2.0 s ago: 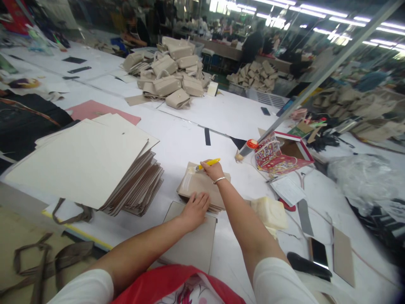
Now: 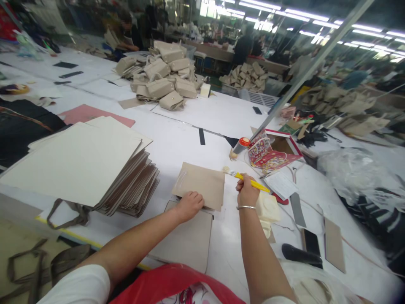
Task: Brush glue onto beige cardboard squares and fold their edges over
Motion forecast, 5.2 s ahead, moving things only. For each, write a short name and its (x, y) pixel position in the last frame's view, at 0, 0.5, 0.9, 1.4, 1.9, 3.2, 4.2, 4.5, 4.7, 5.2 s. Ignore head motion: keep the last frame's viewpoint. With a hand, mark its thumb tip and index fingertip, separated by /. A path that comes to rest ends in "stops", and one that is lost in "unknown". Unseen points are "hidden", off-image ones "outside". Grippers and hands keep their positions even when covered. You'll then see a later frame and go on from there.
yellow-handled glue brush: (204, 175) (204, 165) (236, 180) (236, 240) (228, 191) (194, 188) (213, 249) (213, 243) stops
beige cardboard square: (199, 186) (199, 184) (199, 184) (199, 185) (198, 186) hidden (182, 230) (183, 228) stops

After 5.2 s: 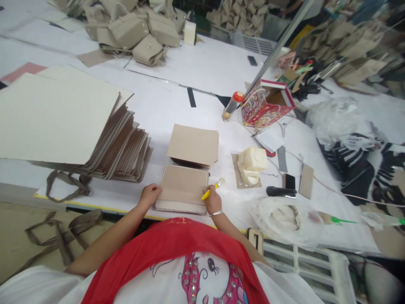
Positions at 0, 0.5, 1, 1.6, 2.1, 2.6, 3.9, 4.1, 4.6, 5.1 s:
yellow-handled glue brush: (212, 190) (212, 189) (211, 188) (220, 184) (204, 176) (207, 174) (284, 214) (251, 202) (220, 185) (213, 171)
narrow cream cardboard strip: hidden hidden hidden hidden hidden hidden hidden (224, 197) (190, 186) (185, 171)
left hand: (161, 188)/(160, 192) (161, 188)/(160, 192) (161, 188)/(159, 191) (160, 188)/(153, 186) (187, 197)/(190, 187) (186, 197)/(189, 187) (206, 204)/(202, 185) (217, 200)/(214, 191) (176, 181)/(174, 182) (169, 170)/(167, 174)
right hand: (205, 191)/(207, 190) (205, 190)/(208, 189) (204, 189)/(208, 187) (207, 186)/(217, 184) (200, 169)/(197, 173) (204, 171)/(203, 172) (274, 210)/(276, 207) (242, 203)/(245, 200) (209, 189)/(215, 183) (204, 173)/(209, 169)

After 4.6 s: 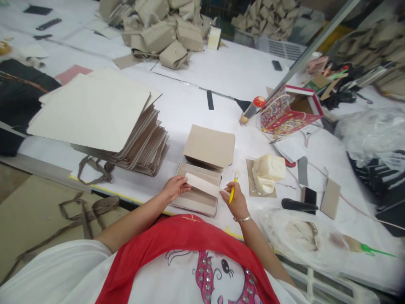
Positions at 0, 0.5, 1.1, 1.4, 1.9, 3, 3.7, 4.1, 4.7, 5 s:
yellow-handled glue brush: (234, 188) (226, 174) (225, 172) (227, 174) (217, 184) (232, 200) (253, 197) (215, 186) (227, 197) (282, 201)
narrow cream cardboard strip: (202, 185) (198, 171) (198, 170) (199, 170) (201, 172) (201, 172) (201, 172) hidden hidden hidden
cream cardboard panel: (92, 111) (92, 111) (92, 111) (92, 111) (92, 111) (92, 111) (92, 111) (139, 165) (197, 191) (197, 190)
left hand: (189, 179)/(187, 180) (183, 168)/(181, 171) (183, 166)/(180, 170) (182, 167)/(178, 169) (198, 187)/(201, 175) (205, 196)/(209, 191) (131, 160)/(107, 134) (162, 209)/(175, 204) (185, 212)/(192, 200) (186, 207)/(193, 199)
right hand: (222, 191)/(228, 186) (217, 174)/(222, 172) (216, 173)/(221, 170) (219, 174)/(225, 171) (211, 186)/(211, 181) (227, 203)/(225, 201) (242, 196)/(243, 189) (203, 190)/(207, 183) (218, 200)/(221, 196) (280, 195)/(273, 194)

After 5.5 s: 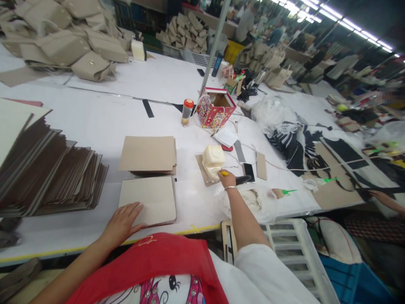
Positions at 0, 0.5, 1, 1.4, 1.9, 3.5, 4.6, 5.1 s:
yellow-handled glue brush: (222, 173) (230, 178) (183, 147) (154, 133) (207, 145) (192, 159) hidden hidden
beige cardboard square: (147, 153) (147, 153) (147, 153) (146, 152) (144, 152) (147, 121) hidden hidden
left hand: (143, 222)/(142, 207) (150, 201)/(151, 189) (156, 175)/(159, 165) (140, 166)/(144, 162) (132, 168)/(137, 168) (128, 129)/(129, 127) unknown
right hand: (219, 173)/(219, 173) (223, 175)/(223, 176) (178, 144)/(179, 146) (149, 129)/(151, 131) (206, 141)/(205, 138) (185, 160)/(186, 157) unknown

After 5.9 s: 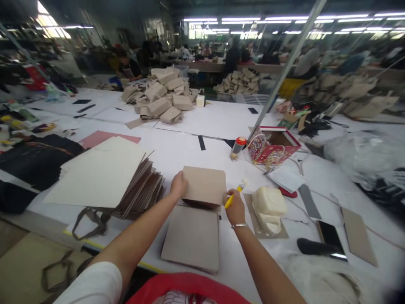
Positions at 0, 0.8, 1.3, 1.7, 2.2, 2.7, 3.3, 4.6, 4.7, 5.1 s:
yellow-handled glue brush: (235, 194) (197, 178) (215, 167) (226, 184) (256, 218) (242, 210) (260, 219) (220, 236) stops
beige cardboard square: (204, 185) (201, 184) (201, 184) (201, 184) (203, 186) (203, 187) (202, 186) (188, 230) stops
left hand: (185, 181)/(185, 174) (205, 200)/(206, 194) (205, 200)/(206, 195) (206, 198)/(206, 195) (206, 201)/(204, 195) (207, 205)/(209, 194) (205, 192)/(206, 192) (165, 234)/(164, 239) stops
right hand: (226, 195)/(227, 193) (193, 176)/(193, 178) (213, 165)/(212, 168) (224, 185)/(222, 183) (250, 216)/(249, 208) (239, 205)/(234, 202) (254, 216)/(252, 206) (212, 236)/(215, 234) stops

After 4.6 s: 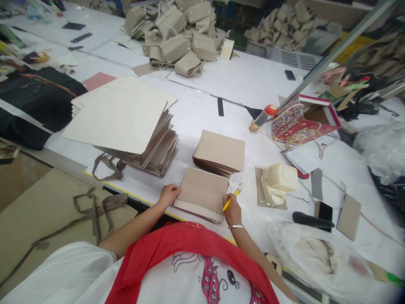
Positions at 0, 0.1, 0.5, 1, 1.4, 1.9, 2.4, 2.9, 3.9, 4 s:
yellow-handled glue brush: (232, 198) (232, 198) (230, 198) (231, 197) (228, 195) (228, 195) (228, 195) (231, 193) (220, 178) (234, 185)
left hand: (181, 189)/(179, 192) (181, 189)/(179, 192) (181, 189)/(179, 193) (182, 189)/(179, 193) (181, 189)/(178, 191) (180, 189)/(178, 191) (180, 189)/(178, 191) (186, 194)/(194, 192) (199, 203)/(203, 197) (199, 204)/(203, 196)
right hand: (225, 197)/(226, 196) (224, 197)/(226, 195) (225, 197)/(226, 195) (225, 197)/(226, 195) (223, 197)/(225, 194) (222, 198)/(224, 195) (224, 198)/(225, 195) (224, 198)/(228, 193) (215, 175)/(215, 176) (228, 180)/(227, 182)

